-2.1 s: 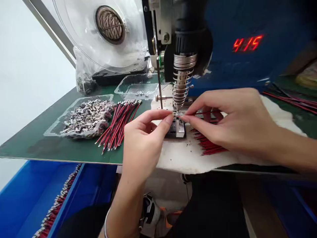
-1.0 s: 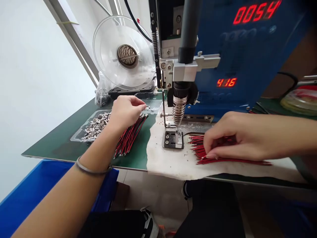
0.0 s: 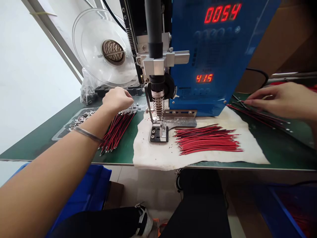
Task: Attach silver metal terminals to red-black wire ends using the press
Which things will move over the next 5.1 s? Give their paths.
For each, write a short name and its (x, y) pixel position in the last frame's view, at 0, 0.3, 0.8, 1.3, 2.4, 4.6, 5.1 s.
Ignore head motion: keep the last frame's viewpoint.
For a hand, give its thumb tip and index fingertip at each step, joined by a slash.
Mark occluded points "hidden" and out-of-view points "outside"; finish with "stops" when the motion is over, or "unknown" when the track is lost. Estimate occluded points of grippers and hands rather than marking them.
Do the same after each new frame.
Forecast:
left hand: (134, 104)/(132, 102) (113, 116)/(109, 118) (117, 127)/(115, 128) (100, 124)/(94, 126) unknown

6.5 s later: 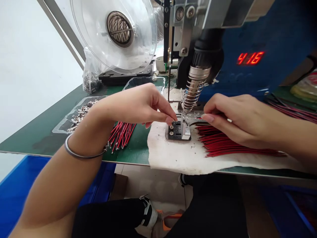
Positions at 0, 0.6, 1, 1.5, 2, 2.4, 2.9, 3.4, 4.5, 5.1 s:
silver metal terminal: (173, 124) (182, 119) stops
red-black wire: (225, 120) (217, 121) (214, 122) stops
left hand: (171, 123)/(173, 125) (178, 122)/(172, 126) (184, 121)/(174, 124) (184, 126)/(169, 128) (180, 120)/(171, 125) (182, 123)/(171, 128) (180, 125)/(169, 127) (180, 121)/(170, 127) stops
right hand: (201, 117)/(208, 119) (195, 121)/(194, 124) (193, 120)/(194, 127) (193, 121)/(196, 126) (193, 119)/(193, 125) (191, 119)/(192, 125) stops

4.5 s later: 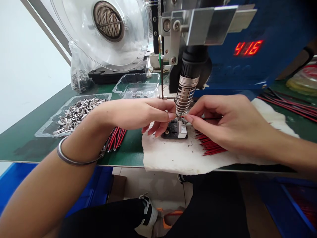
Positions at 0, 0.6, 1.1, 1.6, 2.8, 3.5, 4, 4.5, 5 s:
left hand: (175, 119)/(164, 128) (176, 121)/(164, 127) (176, 123)/(162, 128) (177, 122)/(164, 130) (177, 123)/(162, 128) (154, 119)/(144, 117) (160, 113)/(144, 115) stops
right hand: (185, 118)/(189, 124) (185, 118)/(190, 124) (184, 117)/(190, 124) (188, 120)/(189, 126) (191, 116)/(184, 124) stops

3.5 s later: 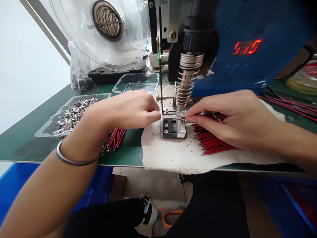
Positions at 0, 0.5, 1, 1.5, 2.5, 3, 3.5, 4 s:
silver metal terminal: (177, 119) (177, 119) (177, 120) (177, 120) (177, 120) (177, 118) (176, 126) (190, 157)
red-black wire: (214, 116) (213, 116) (212, 116) (214, 116) (214, 117) (212, 116) (216, 123) (208, 147)
left hand: (154, 118)/(143, 116) (160, 112)/(144, 115) (159, 112)/(144, 114) (158, 111)/(144, 115) (158, 114)/(144, 115) stops
right hand: (193, 114)/(187, 121) (191, 115)/(185, 123) (192, 116)/(186, 124) (192, 115)/(186, 124) (192, 115)/(186, 126) (192, 114)/(186, 123) (191, 123)/(187, 130) (195, 144)/(199, 147)

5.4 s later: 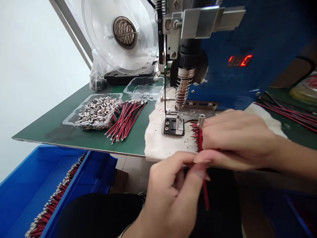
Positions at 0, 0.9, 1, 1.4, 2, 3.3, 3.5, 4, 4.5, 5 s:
silver metal terminal: hidden hidden hidden hidden hidden (166, 109) (164, 110) (166, 110) (172, 115) (174, 114)
red-black wire: hidden hidden hidden hidden hidden (213, 126) (213, 124) (215, 121) (216, 116) (211, 113)
left hand: (207, 167)/(206, 173) (130, 112)/(119, 119) (132, 112)/(119, 119) (105, 104)/(98, 109) (103, 108)/(100, 110) (165, 106)/(168, 109) (164, 105)/(166, 111) (168, 107)/(166, 112) (171, 109)/(167, 116) (173, 112)/(173, 116)
right hand: (193, 158)/(220, 161) (194, 130)/(229, 141) (194, 129)/(229, 140) (204, 127)/(207, 136) (200, 138)/(200, 141) (193, 130)/(198, 135) (191, 125)/(195, 127) (188, 119)/(192, 121) (195, 120)/(188, 124) (186, 120)/(191, 127)

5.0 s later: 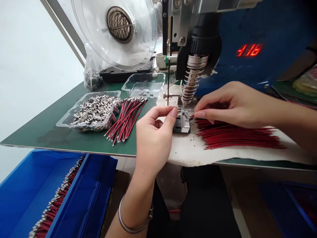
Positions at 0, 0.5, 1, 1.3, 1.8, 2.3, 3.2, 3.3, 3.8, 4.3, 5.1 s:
red-black wire: (220, 108) (219, 118) (211, 108) (214, 109) (213, 111) (214, 110) (213, 110) (214, 110) (213, 112) stops
right hand: (193, 117)/(197, 124) (189, 118)/(203, 123) (180, 114)/(199, 120) (180, 114)/(197, 121) (192, 116)/(190, 122) (192, 115)/(193, 119) (178, 112)/(194, 120) (179, 112)/(194, 120) (183, 113)/(194, 120) (182, 115)/(192, 121) (179, 116)/(191, 121)

